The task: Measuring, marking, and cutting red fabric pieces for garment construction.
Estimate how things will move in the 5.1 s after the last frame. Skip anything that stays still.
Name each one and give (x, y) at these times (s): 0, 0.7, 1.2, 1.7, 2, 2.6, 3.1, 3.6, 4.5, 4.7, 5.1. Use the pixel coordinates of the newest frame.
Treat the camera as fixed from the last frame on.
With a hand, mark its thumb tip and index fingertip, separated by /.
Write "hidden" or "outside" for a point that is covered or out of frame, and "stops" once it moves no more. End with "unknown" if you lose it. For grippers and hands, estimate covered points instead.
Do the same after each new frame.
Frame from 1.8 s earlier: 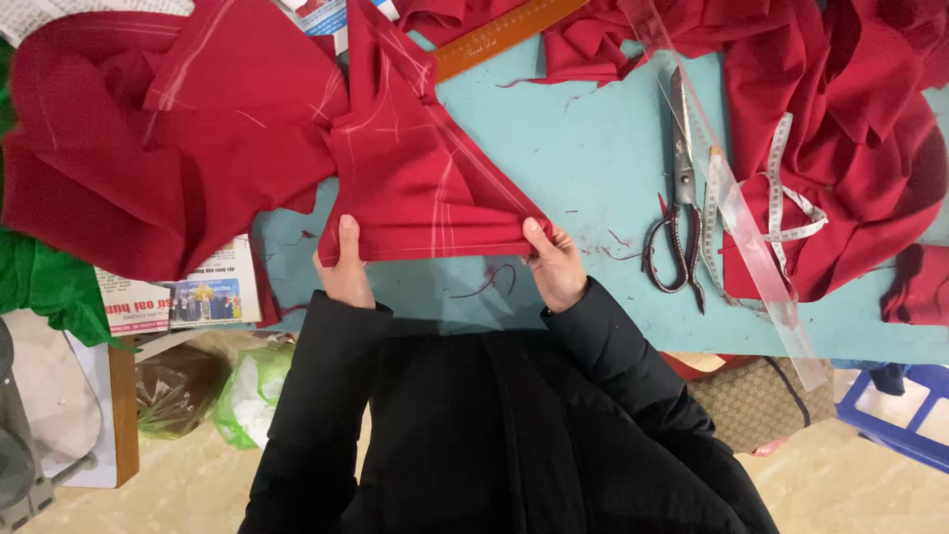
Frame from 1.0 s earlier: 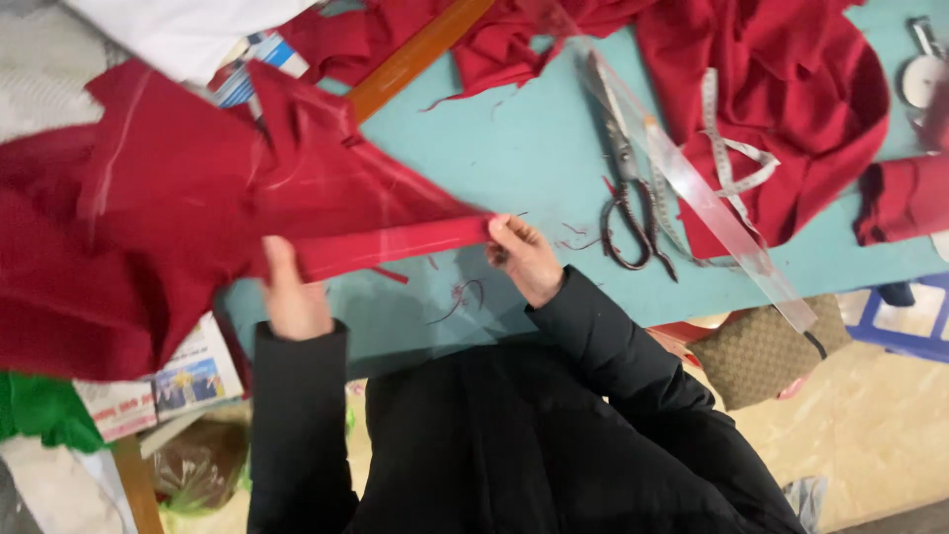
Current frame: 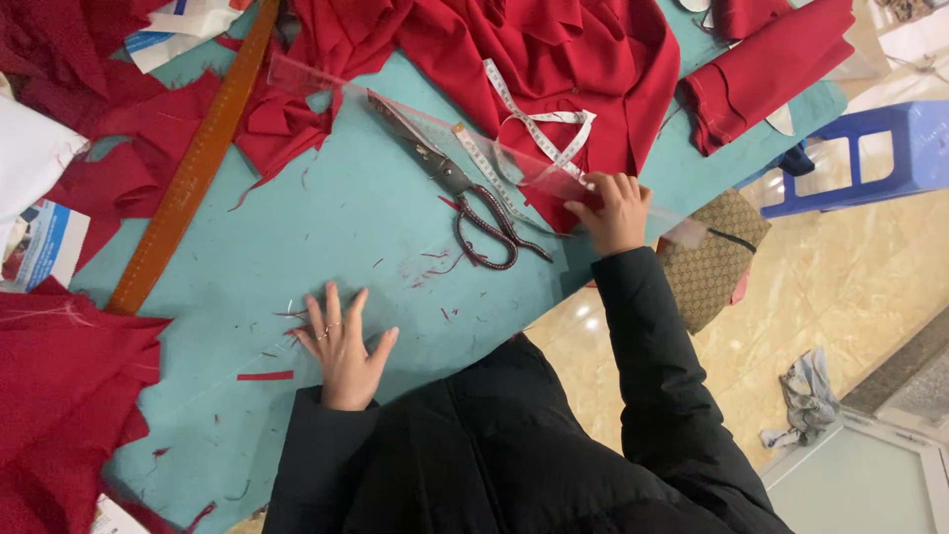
clear plastic ruler: (482, 148) (621, 27) (641, 37) stops
large crumpled red fabric: (556, 74) (556, 74) (541, 46) (547, 26) (538, 37) (534, 64) stops
small red fabric scrap: hidden hidden hidden hidden hidden hidden hidden hidden (93, 208) (86, 189) (227, 268)
left hand: (393, 334)/(363, 294) (397, 327)/(369, 276) (406, 318)/(366, 270) (412, 319)/(368, 269) (337, 324)/(277, 299) (326, 333)/(259, 315) (372, 311)/(323, 287) (391, 314)/(334, 284) (176, 239)/(132, 223) (156, 214)/(95, 190) (235, 316)/(218, 277)
right hand: (562, 205)/(586, 179) (627, 74)/(651, 64) (575, 11)/outside outside (590, 41)/(609, 20) (651, 163)/(678, 143) (717, 59)/(737, 46) (717, 34)/(728, 20) (564, 231)/(575, 211) (570, 259)/(585, 240) (538, 259)/(555, 242)

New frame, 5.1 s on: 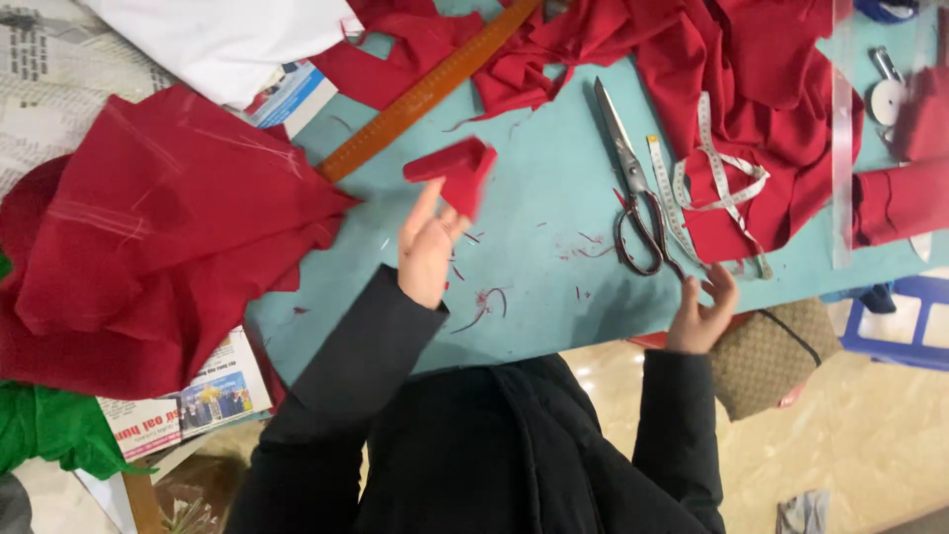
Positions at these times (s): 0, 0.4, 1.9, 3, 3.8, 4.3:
chalk-marked red fabric panel: (193, 193) (193, 193) (193, 193) (193, 193) (193, 193) (214, 204)
stack of cut red fabric panels: (111, 304) (111, 304) (111, 304) (111, 304) (111, 304) (154, 295)
small red fabric scrap: (457, 171) (478, 192) hidden hidden hidden hidden
jagged red fabric offcut: (519, 82) (519, 82) (519, 82) (525, 169) (509, 175) (500, 188)
left hand: (440, 215)/(436, 176) (412, 180)/(446, 152) (507, 260)/(517, 247) (396, 264)/(398, 254) (306, 248)/(240, 211) (110, 233)/(109, 235)
right hand: (692, 275)/(719, 265) (669, 279)/(696, 265) outside (541, 217)/(533, 210) (527, 247)/(524, 219) (516, 248)/(518, 212)

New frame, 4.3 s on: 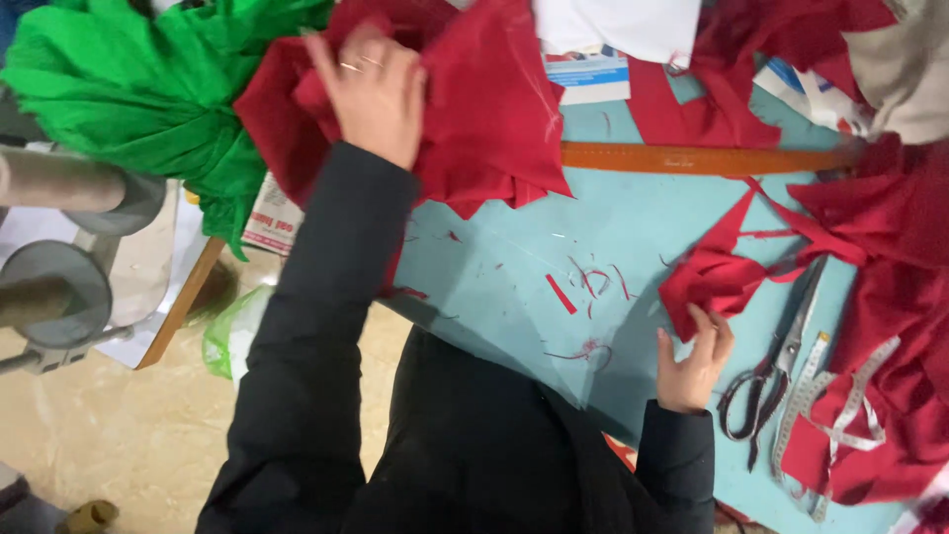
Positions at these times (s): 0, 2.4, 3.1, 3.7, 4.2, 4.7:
chalk-marked red fabric panel: (452, 96) hidden (514, 101) stops
stack of cut red fabric panels: (348, 126) hidden (483, 133) hidden hidden hidden
white measuring tape: (842, 415) (842, 415) (842, 415) (842, 415) (842, 415) (864, 397)
jagged red fabric offcut: (712, 282) (716, 281) (758, 295) stops
right hand: (662, 331)/(695, 307) (663, 316)/(694, 295) (702, 386)/(748, 367) (907, 533)/outside outside outside

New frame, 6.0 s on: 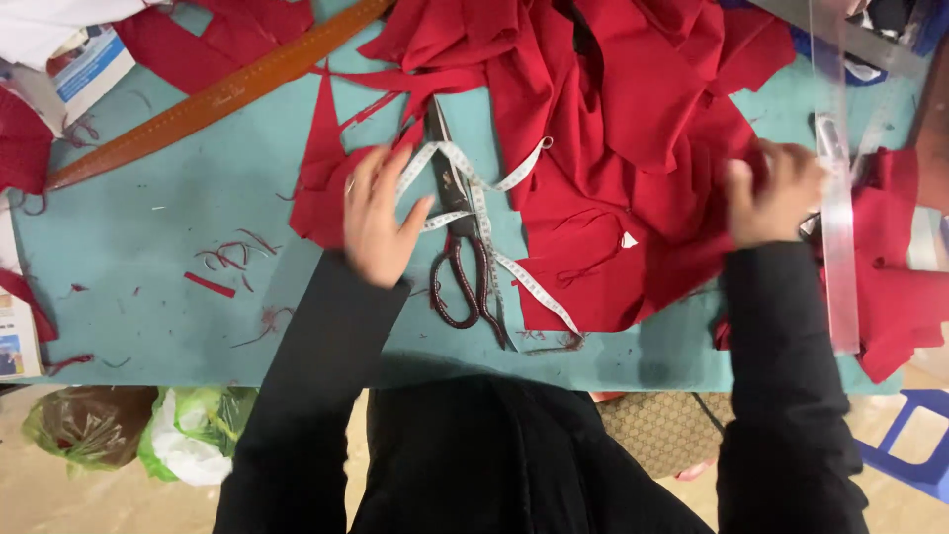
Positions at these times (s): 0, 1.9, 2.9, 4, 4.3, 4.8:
clear plastic ruler: (833, 178) (852, 163) stops
large crumpled red fabric: (623, 141) (623, 141) (502, 154) (710, 164) (643, 158) (457, 114)
white measuring tape: (467, 200) (492, 268) stops
long red fabric piece: (667, 104) (678, 239) (908, 220) stops
left hand: (431, 190)/(410, 148) (618, 334)/(662, 279) (531, 216)/(528, 208) (705, 306)/(691, 158) (541, 131)/(550, 125) (325, 71)/(286, 34)
right hand: (735, 163)/(764, 140) (641, 381)/(643, 355) (565, 260)/(596, 191) (797, 130)/(831, 77) (684, 122)/(661, 115) (634, 54)/(636, 54)

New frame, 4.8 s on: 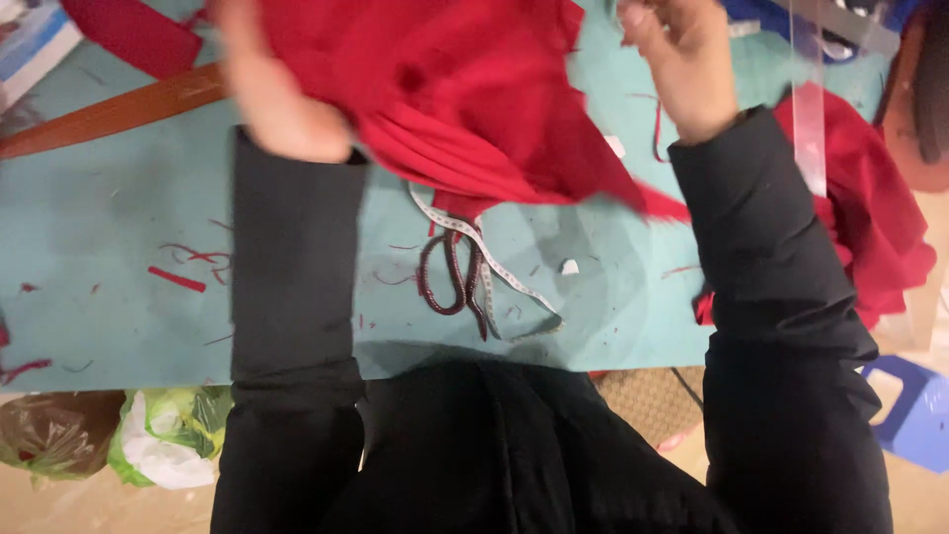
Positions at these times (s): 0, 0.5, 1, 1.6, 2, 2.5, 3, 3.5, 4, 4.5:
large crumpled red fabric: (437, 89) (413, 88) (387, 87) (384, 81) (383, 80) (383, 82) (385, 84) (386, 84) (394, 75) (401, 78)
small white chalk piece: (569, 267) (574, 267) (616, 172) (629, 108) (616, 111) (624, 121) (621, 130) (623, 135) (629, 138) (624, 158)
large white tailor's chalk: (614, 147) (614, 147) (614, 147) (614, 147) (614, 147) (614, 147) (614, 147) (614, 147) (613, 155) (608, 165)
right hand: (622, 21)/(623, 23) (563, 274)/(572, 261) (601, 189)/(607, 180) (626, 118)/(619, 105) (617, 108)/(598, 112) (621, 124)/(606, 126) (622, 133)/(610, 133) (624, 138)/(614, 138) (624, 160)/(628, 131) (603, 163)/(619, 148)

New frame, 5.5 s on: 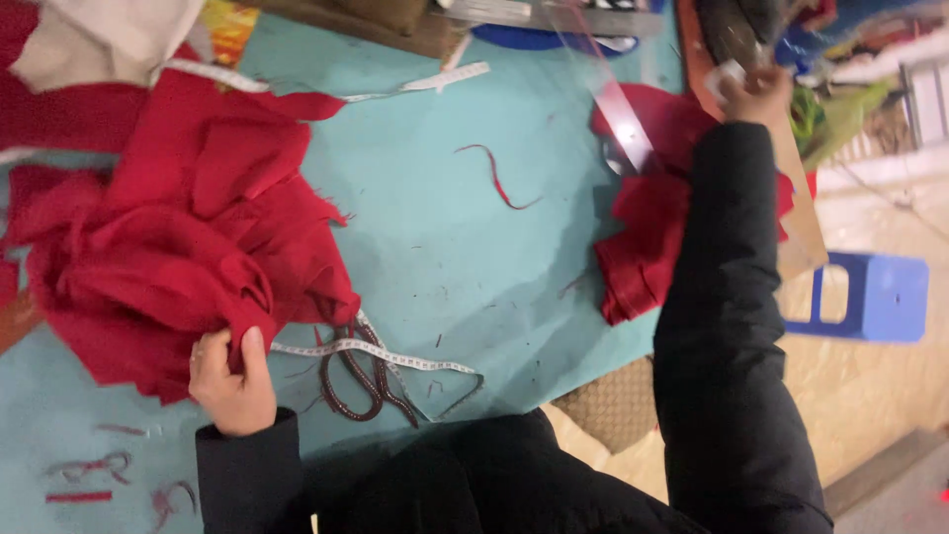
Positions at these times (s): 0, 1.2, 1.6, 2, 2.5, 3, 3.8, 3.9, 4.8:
large crumpled red fabric: (185, 252) hidden (175, 290) stops
white measuring tape: (378, 353) (378, 353) (311, 291) (324, 213) (155, 358) stops
large tailor's scissors: (356, 349) (356, 349) (372, 331) (449, 291) (388, 296) stops
rectangular red fabric strip: outside outside outside outside (61, 396) (172, 375) (144, 370) (154, 368) (208, 444)
left hand: (249, 331)/(238, 333) (165, 313)/(134, 305) (40, 260)/outside (35, 251)/(27, 237) (56, 390)/(59, 374) (68, 354)/(91, 350) (57, 390)/(43, 373) (71, 398)/(79, 392) (180, 428)/(227, 431)

